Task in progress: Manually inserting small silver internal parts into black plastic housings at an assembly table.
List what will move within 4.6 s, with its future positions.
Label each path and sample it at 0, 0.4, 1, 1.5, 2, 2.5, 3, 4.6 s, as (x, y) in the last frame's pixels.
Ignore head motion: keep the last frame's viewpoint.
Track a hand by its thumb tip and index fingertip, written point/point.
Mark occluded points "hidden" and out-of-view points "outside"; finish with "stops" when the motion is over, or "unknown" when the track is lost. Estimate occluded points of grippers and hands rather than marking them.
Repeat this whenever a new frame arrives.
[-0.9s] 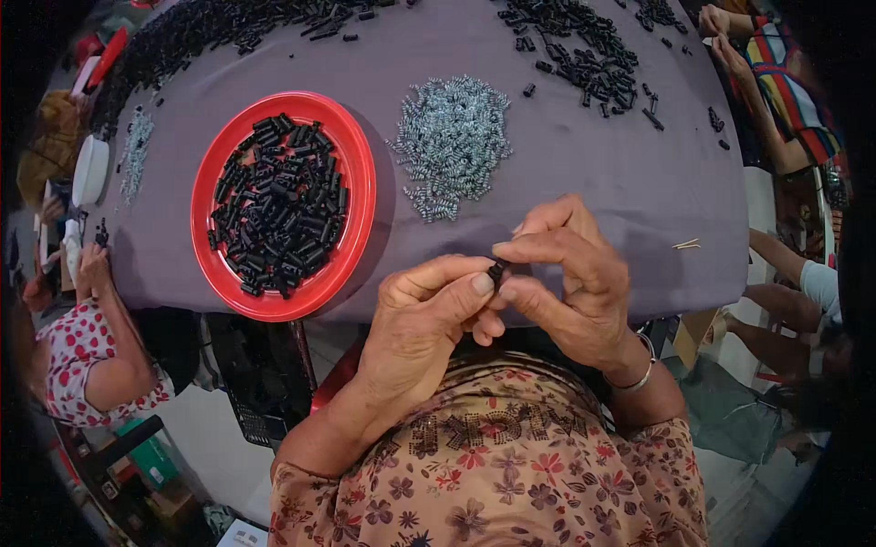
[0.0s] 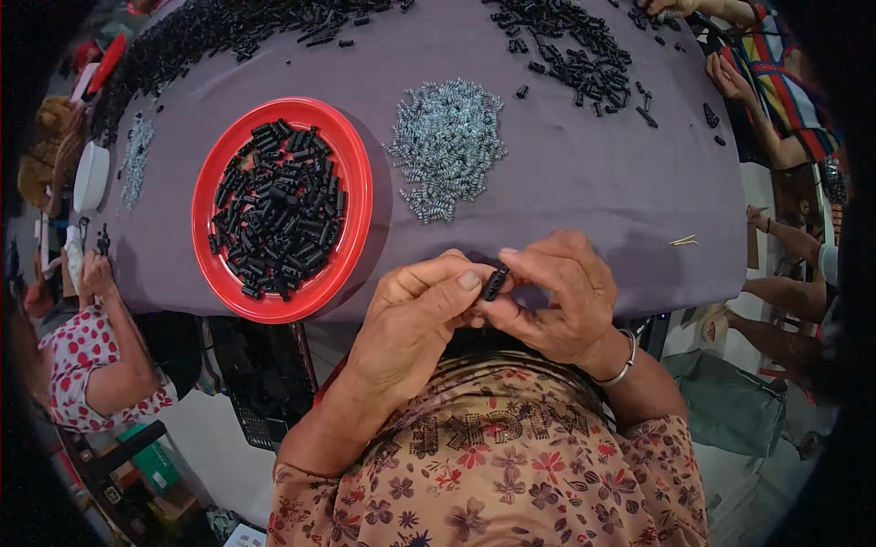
small black plastic housing: (494, 284) (492, 293) (490, 293) (500, 299) (543, 274) (581, 223) (575, 214) (574, 210)
left hand: (470, 275)/(496, 269) (472, 285)/(496, 284) (476, 280)/(495, 292) (480, 279)/(502, 300) (464, 266)/(489, 252) (449, 248)/(470, 242) (455, 250)/(474, 247) (499, 282)/(501, 276)
right hand: (486, 287)/(509, 252) (483, 299)/(501, 266) (473, 307)/(496, 267) (498, 305)/(508, 279) (523, 285)/(552, 250) (566, 228)/(597, 207) (565, 223)/(592, 206) (555, 219)/(575, 201)

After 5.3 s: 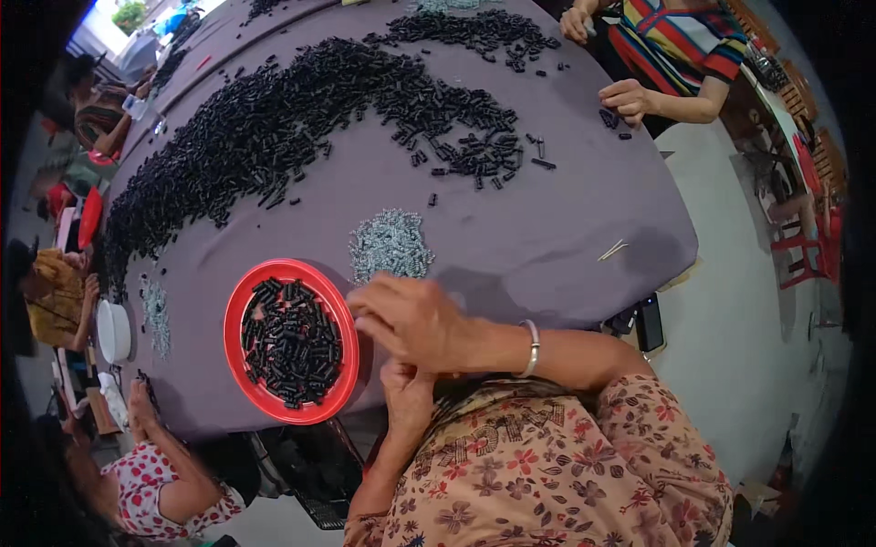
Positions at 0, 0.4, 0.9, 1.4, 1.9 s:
left hand: (426, 347)/(428, 338) (433, 332)/(441, 328) (438, 337)/(445, 333) stops
right hand: (368, 320)/(358, 298) (515, 229)/(517, 217) (481, 188)/(484, 173) (458, 180)/(458, 169) (471, 188)/(469, 182)

